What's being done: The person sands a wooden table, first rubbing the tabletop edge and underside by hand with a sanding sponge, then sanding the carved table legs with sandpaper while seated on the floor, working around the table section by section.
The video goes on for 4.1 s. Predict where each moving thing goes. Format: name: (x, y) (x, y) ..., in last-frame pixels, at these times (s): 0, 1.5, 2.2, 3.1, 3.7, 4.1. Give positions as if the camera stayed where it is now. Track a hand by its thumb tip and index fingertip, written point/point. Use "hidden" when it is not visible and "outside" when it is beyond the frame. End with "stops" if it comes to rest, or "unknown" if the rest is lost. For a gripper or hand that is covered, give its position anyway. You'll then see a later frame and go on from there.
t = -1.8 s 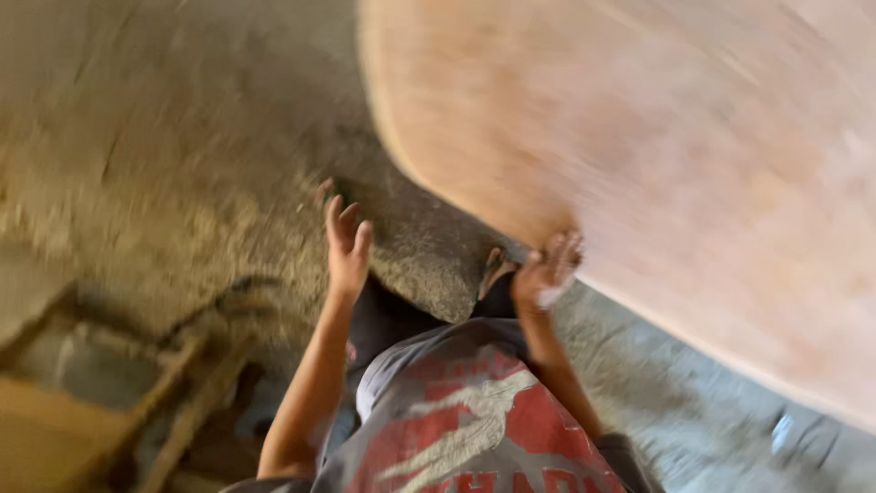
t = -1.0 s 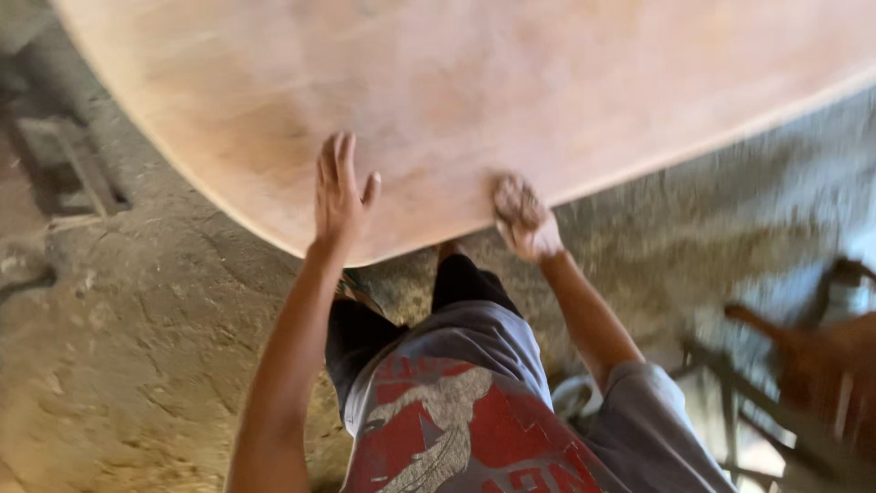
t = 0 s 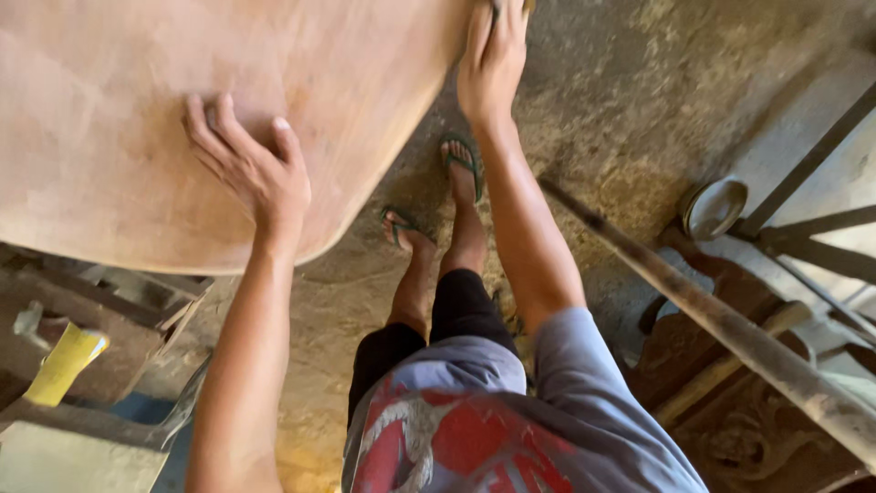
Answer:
folded piece of sandpaper: (506, 7) (413, 170) (396, 109) (421, 102) (412, 84) hidden
left hand: (278, 121)/(224, 98) (206, 268)/(175, 224) (159, 252)/(109, 209) unknown
right hand: (461, 22)/outside (406, 169)/(410, 175) (384, 105)/(378, 98) (422, 96)/(415, 97) (414, 91)/(401, 70) (353, 49)/(328, 27)

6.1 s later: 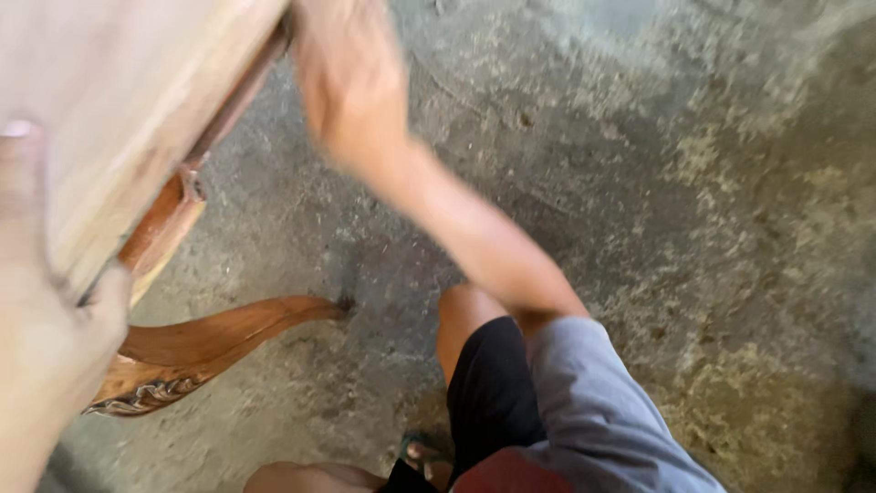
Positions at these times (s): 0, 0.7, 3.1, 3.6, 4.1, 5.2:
folded piece of sandpaper: hidden hidden hidden (376, 129) (326, 81) (156, 329)
left hand: (107, 255)/(19, 139) (120, 177)/(66, 85) unknown

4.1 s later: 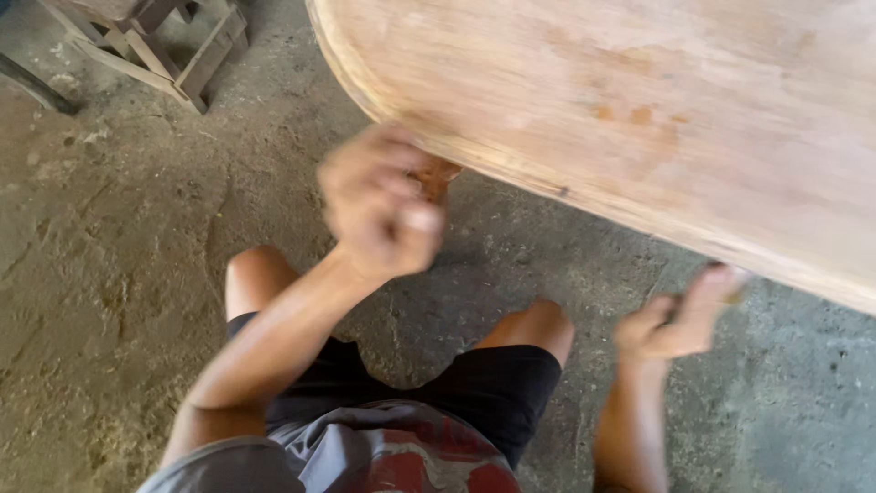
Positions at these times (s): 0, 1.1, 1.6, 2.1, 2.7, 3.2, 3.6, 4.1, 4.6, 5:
folded piece of sandpaper: (732, 288) (450, 171) (491, 233) (519, 275) (508, 280) (505, 279) (507, 282) (472, 209) (457, 181) (457, 178)
left hand: (452, 200)/(452, 184) (419, 134)/(454, 139) (434, 129)/(454, 133) (426, 120)/(444, 117) (439, 137)/(445, 132) (429, 133)/(443, 128) (436, 135)/(445, 130) (426, 125)/(448, 119) (396, 134)/(382, 79) (377, 178)/(397, 175)
right hand: (655, 286)/(695, 256) (456, 180)/(466, 154) (463, 209)/(477, 181) (506, 268)/(520, 259) (494, 276)/(508, 262) (495, 277)/(503, 272) (496, 280)/(507, 267) (460, 232)/(462, 212) (454, 189)/(463, 159) (439, 199)/(458, 167)

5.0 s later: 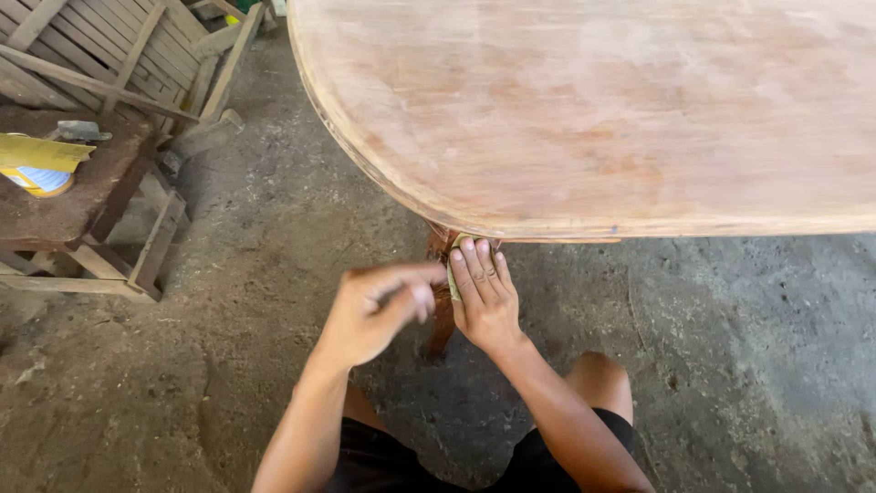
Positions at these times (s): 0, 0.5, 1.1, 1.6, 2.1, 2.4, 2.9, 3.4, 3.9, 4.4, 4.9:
folded piece of sandpaper: (461, 263) (465, 268) (465, 281) (548, 383) (501, 379) (470, 365) (462, 357) (493, 347) (467, 295) (491, 277) (475, 268)
left hand: (426, 282)/(440, 273) (447, 191)/(441, 159) (463, 205)/(456, 163) (467, 194)/(452, 173) (449, 198)/(436, 173) (440, 182)/(426, 166) (443, 191)/(418, 169) (438, 189)/(419, 173) (467, 203)/(445, 174) (473, 212)/(455, 175) (479, 218)/(451, 176)
right hand: (451, 287)/(460, 253) (466, 266)/(473, 236) (472, 296)/(482, 261) (533, 419)/(556, 394) (498, 379)/(499, 364) (472, 356)/(473, 383) (463, 348)/(460, 366) (498, 349)/(492, 331) (458, 282)/(475, 255) (472, 272)/(481, 250) (469, 267)/(476, 244)

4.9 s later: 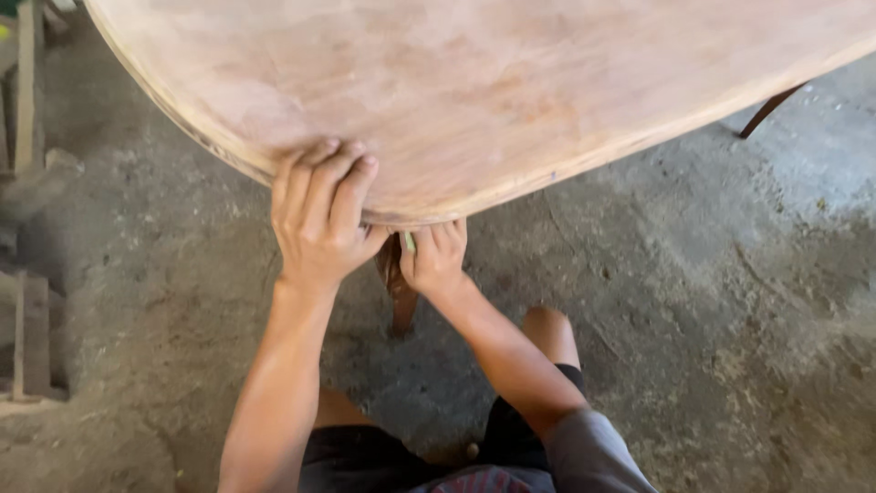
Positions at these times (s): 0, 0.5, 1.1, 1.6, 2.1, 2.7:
folded piece of sandpaper: (415, 242) (412, 278) (441, 280) (460, 298) (465, 297) (415, 257)
left hand: (407, 195)/(365, 161) (381, 188)/(363, 161) (361, 173)/(355, 149) (353, 175)/(343, 152) (327, 102)/(316, 83) (374, 95)/(328, 48)
right hand: (408, 243)/(408, 218) (418, 272)/(417, 241) (446, 303)/(442, 282) (452, 291)/(466, 317) (460, 292)/(460, 301) (413, 275)/(411, 250)

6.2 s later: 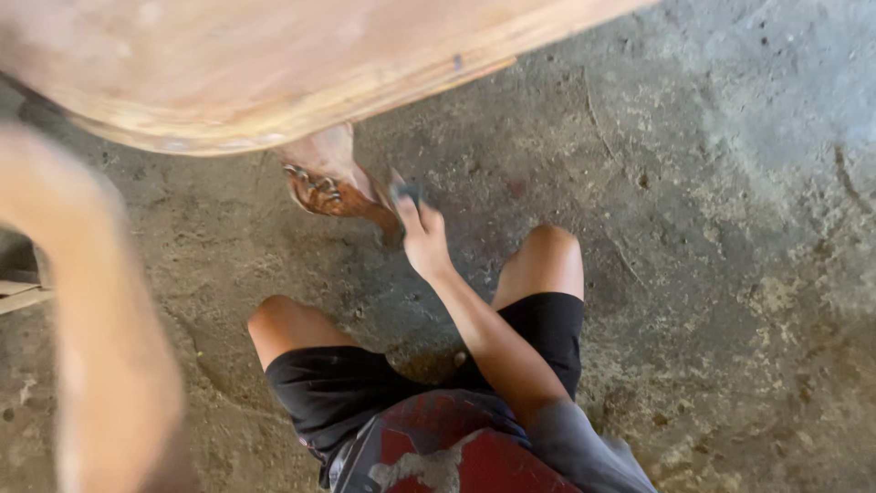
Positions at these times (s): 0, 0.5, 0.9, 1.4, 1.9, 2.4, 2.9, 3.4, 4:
folded piece of sandpaper: (404, 192) (342, 166) (331, 179) (378, 198) (399, 204) (384, 202) (364, 216) (405, 225) (409, 229)
left hand: (59, 90)/(43, 46) (276, 141)/(244, 114) (250, 164)/(224, 136) (256, 153)/(256, 141) (273, 151)/(267, 134) (214, 175)/(205, 153) (160, 188)/(151, 131) (136, 206)/(120, 144) (149, 204)/(140, 149)
right hand: (395, 197)/(391, 210) (374, 203)/(357, 192) (363, 209)/(352, 202) (380, 199)/(371, 206) (383, 188)/(373, 208) (384, 198)/(372, 204) (383, 213)/(372, 225) (399, 205)/(390, 213) (415, 207)/(405, 221)

